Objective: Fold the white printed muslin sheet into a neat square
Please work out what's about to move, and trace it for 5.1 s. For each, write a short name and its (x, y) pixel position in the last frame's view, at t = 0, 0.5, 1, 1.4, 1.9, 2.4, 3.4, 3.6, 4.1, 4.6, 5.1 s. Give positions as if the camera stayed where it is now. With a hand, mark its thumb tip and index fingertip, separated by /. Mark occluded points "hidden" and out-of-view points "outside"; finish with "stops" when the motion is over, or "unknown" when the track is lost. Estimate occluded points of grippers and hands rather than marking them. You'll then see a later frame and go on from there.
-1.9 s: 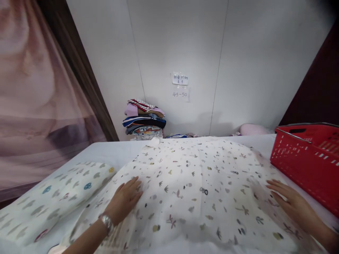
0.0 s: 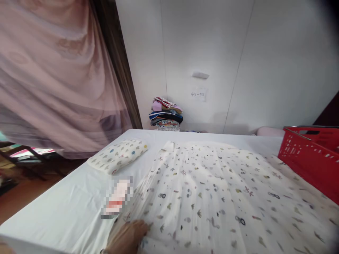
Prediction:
white printed muslin sheet: (217, 194) (211, 181) (213, 175) (220, 187) (229, 194) (230, 197) (227, 201) (227, 201) (227, 200) (223, 214) (232, 223)
left hand: (138, 245)/(147, 241) (162, 159)/(160, 154) (169, 150)/(169, 148) (189, 180)/(190, 171) (199, 189)/(199, 166) (194, 179)/(192, 174) (185, 178)/(182, 187) (184, 183)/(186, 188) (185, 184)/(186, 187) (153, 178)/(155, 177) (147, 177)/(147, 178)

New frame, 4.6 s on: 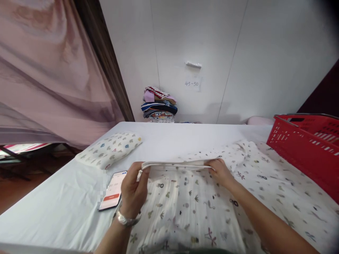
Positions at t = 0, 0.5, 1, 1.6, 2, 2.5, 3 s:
white printed muslin sheet: (217, 198) (227, 204) (227, 206) (217, 205) (217, 204) (221, 210) (221, 209)
left hand: (148, 170)/(150, 170) (141, 170)/(142, 171) (143, 168)/(142, 171) (130, 172)/(131, 172) (121, 177)/(122, 172) (117, 186)/(119, 182) unknown
right hand: (208, 167)/(204, 166) (223, 171)/(217, 169) (221, 167)/(216, 169) (221, 166)/(218, 169) (221, 167)/(215, 167) (216, 186)/(210, 185) (222, 192)/(215, 185)

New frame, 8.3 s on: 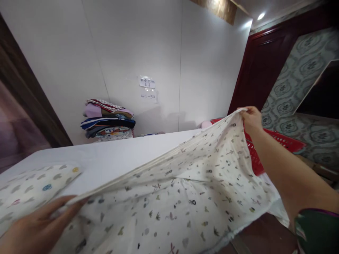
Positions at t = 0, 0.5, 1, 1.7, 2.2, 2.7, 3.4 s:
white printed muslin sheet: hidden (185, 199) (180, 214) (184, 209) (186, 204) (188, 203) (189, 198)

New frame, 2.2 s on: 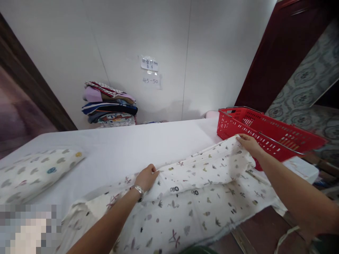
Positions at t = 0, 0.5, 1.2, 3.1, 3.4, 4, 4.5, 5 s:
white printed muslin sheet: (188, 194) (190, 193) (192, 190) (167, 213) (167, 218) (183, 219) (187, 225) (188, 226)
left hand: (157, 171)/(155, 173) (161, 174)/(161, 173) (159, 168)/(155, 173) (76, 196)/(85, 194) (84, 208)/(84, 208) (140, 221)/(136, 205) (139, 236)/(142, 226) (143, 240)/(144, 237)
right hand: (236, 137)/(236, 137) (238, 132)/(237, 134) (244, 123)/(245, 127) (201, 159)/(201, 156) (175, 189)/(175, 186) (151, 213)/(153, 206) (150, 217)/(155, 211) (151, 236)/(149, 225)

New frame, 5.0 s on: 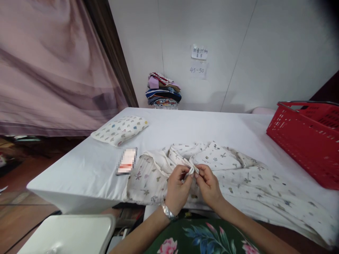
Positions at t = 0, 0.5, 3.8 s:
left hand: (191, 175)/(191, 173) (191, 189)/(195, 171) (199, 142)/(198, 140)
right hand: (196, 175)/(195, 169) (197, 178)/(198, 170) outside

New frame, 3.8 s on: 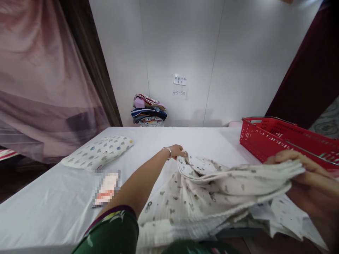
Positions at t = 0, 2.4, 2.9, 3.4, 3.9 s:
white printed muslin sheet: (212, 194) (180, 118) (177, 153) (175, 168) (172, 181)
left hand: (186, 157)/(184, 155) (139, 126)/(139, 123) (134, 182)/(137, 173) unknown
right hand: (290, 174)/(279, 164) (222, 120)/(221, 119) (219, 168)/(217, 169) (229, 197)/(226, 199) (213, 180)/(206, 181)

